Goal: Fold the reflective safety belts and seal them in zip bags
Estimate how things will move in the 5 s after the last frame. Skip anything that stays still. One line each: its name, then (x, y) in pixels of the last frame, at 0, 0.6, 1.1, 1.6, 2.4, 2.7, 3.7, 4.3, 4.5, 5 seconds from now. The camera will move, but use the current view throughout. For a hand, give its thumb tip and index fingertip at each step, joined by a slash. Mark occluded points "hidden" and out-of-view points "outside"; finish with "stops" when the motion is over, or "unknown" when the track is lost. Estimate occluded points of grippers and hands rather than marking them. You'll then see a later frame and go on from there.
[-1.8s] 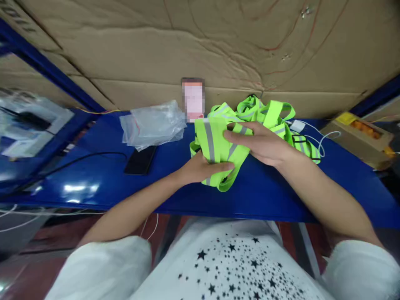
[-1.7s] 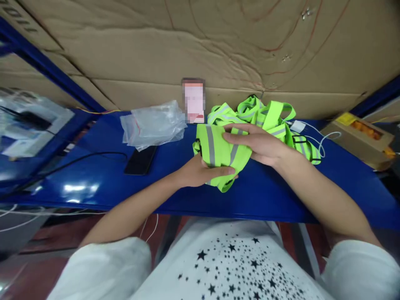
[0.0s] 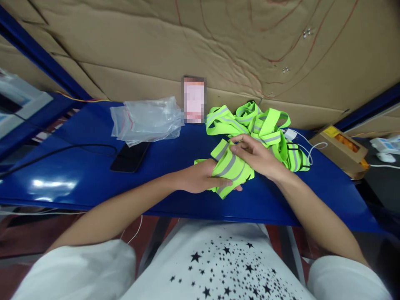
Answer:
neon green reflective safety belt: (230, 168) (227, 167) (225, 173) (230, 173) (237, 175) (244, 176) (225, 173) (231, 166) (231, 163) (234, 160)
left hand: (235, 185)/(243, 187) (234, 195)/(234, 192) (234, 198)/(230, 190) (235, 200)/(238, 197) (238, 201)/(240, 196) (237, 210)/(240, 198) (235, 193)/(239, 182) (236, 190)/(237, 183) (234, 188)/(234, 179) (235, 186)/(237, 170)
right hand: (230, 146)/(227, 145) (217, 180)/(218, 148) (221, 189)/(217, 171) (227, 172)/(227, 167) (240, 158)/(233, 152) (243, 152)/(236, 147) (221, 172)/(221, 148) (233, 160)/(228, 151) (232, 157)/(227, 150) (240, 152)/(236, 145)

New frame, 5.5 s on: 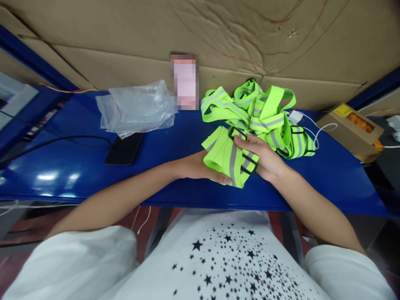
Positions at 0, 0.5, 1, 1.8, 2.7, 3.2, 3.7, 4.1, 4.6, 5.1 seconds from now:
neon green reflective safety belt: (229, 156) (236, 142) (236, 140) (233, 164) (226, 147) (228, 149) (232, 156) (232, 151) (226, 146) (229, 147)
left hand: (230, 183)/(239, 164) (227, 143)/(230, 139) (231, 159)/(232, 129) (226, 162)/(241, 150) (233, 156)/(226, 140) (235, 173)/(226, 124) (240, 184)/(235, 136) (230, 167)/(232, 132) (230, 164)/(235, 128) (232, 164)/(233, 132)
right hand: (234, 137)/(225, 136) (248, 124)/(244, 117) (241, 128)/(241, 119) (229, 141)/(228, 139) (245, 125)/(224, 125) (231, 138)/(228, 128) (233, 134)/(230, 131) (238, 131)/(228, 125) (228, 148)/(227, 129) (223, 155)/(232, 137)

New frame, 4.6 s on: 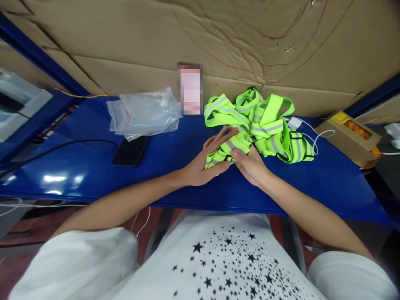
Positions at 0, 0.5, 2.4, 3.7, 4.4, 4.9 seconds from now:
neon green reflective safety belt: (227, 149) (230, 150) (225, 173) (234, 164) (232, 163) (227, 157)
clear plastic zip bag: hidden hidden hidden (243, 128) (241, 128) (248, 119)
left hand: (231, 166)/(236, 132) (233, 166)/(235, 136) (234, 170)/(236, 156) (237, 177)/(240, 151) (239, 175)/(238, 152) (236, 159)/(229, 146)
right hand: (230, 150)/(228, 133) (225, 157)/(234, 140) unknown

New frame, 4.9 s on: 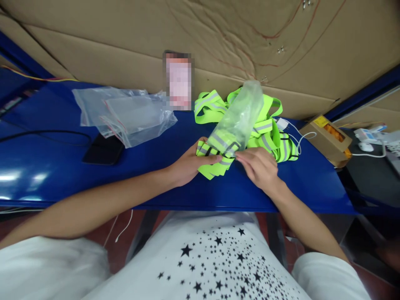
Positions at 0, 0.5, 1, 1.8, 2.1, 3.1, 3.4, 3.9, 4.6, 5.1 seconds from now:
neon green reflective safety belt: (217, 156) (218, 149) (217, 145) (218, 143) (218, 145) (218, 154) (214, 142) (219, 139) (212, 119) (221, 137)
clear plastic zip bag: (239, 118) (245, 132) (239, 136) (237, 131) (240, 138) (224, 144) (219, 114) (224, 112) (212, 115) (223, 137)
left hand: (226, 159)/(219, 145) (224, 164)/(222, 136) (215, 160)/(215, 132) (213, 157)/(212, 136) (215, 159)/(216, 143) (224, 159)/(219, 145) (218, 142)/(216, 134) (220, 154)/(214, 128) (221, 145)/(219, 135) (210, 133)/(217, 152)
right hand: (239, 159)/(234, 155) (226, 165)/(221, 160) (217, 156)/(212, 153) (214, 158)/(206, 156) (209, 165)/(202, 163) (188, 97)/(189, 102) (246, 127)/(243, 130) (223, 148)/(217, 142) (229, 149)/(226, 128) (233, 143)/(233, 135)

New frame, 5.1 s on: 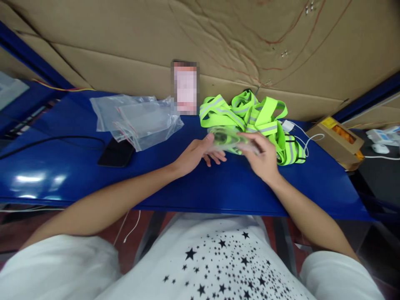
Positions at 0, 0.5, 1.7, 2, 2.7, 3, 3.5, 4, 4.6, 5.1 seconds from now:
neon green reflective safety belt: (226, 140) (208, 171) (211, 167) (212, 171) (213, 181) (213, 181) (210, 180) (212, 182) (213, 183) (206, 164)
clear plastic zip bag: (227, 140) (209, 167) (211, 162) (213, 166) (214, 175) (214, 175) (211, 176) (213, 177) (214, 179) (207, 158)
left hand: (216, 136)/(223, 155) (220, 137)/(220, 144) (210, 130)/(219, 131) (213, 134)/(222, 135) (225, 150)/(229, 141) (223, 147)/(228, 141) (216, 138)/(220, 147) (222, 146)/(221, 151) (222, 146)/(225, 154) (205, 123)/(207, 133)
right hand: (238, 146)/(237, 138) (239, 140)/(230, 141) (238, 140)/(239, 146) (235, 145)/(237, 148) (231, 150)/(233, 153) (228, 153)/(231, 154) (228, 153)/(231, 155) (226, 154)/(229, 156) (228, 153)/(230, 157) (231, 144)/(231, 139)

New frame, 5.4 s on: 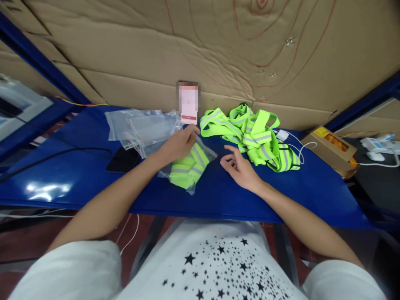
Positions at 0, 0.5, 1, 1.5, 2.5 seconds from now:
neon green reflective safety belt: (189, 166) (188, 180) (160, 156) stops
clear plastic zip bag: (189, 163) (192, 166) (163, 156) stops
neon green reflective safety belt: hidden hidden (263, 133) (265, 136) (287, 113)
left hand: (199, 136)/(202, 134) (217, 163)/(218, 148) (190, 153)/(192, 149) (239, 176)/(236, 177) unknown
right hand: (222, 162)/(224, 148) (217, 177)/(214, 172) (246, 144)/(246, 127) (266, 132)/(264, 123) (346, 62)/(339, 55)

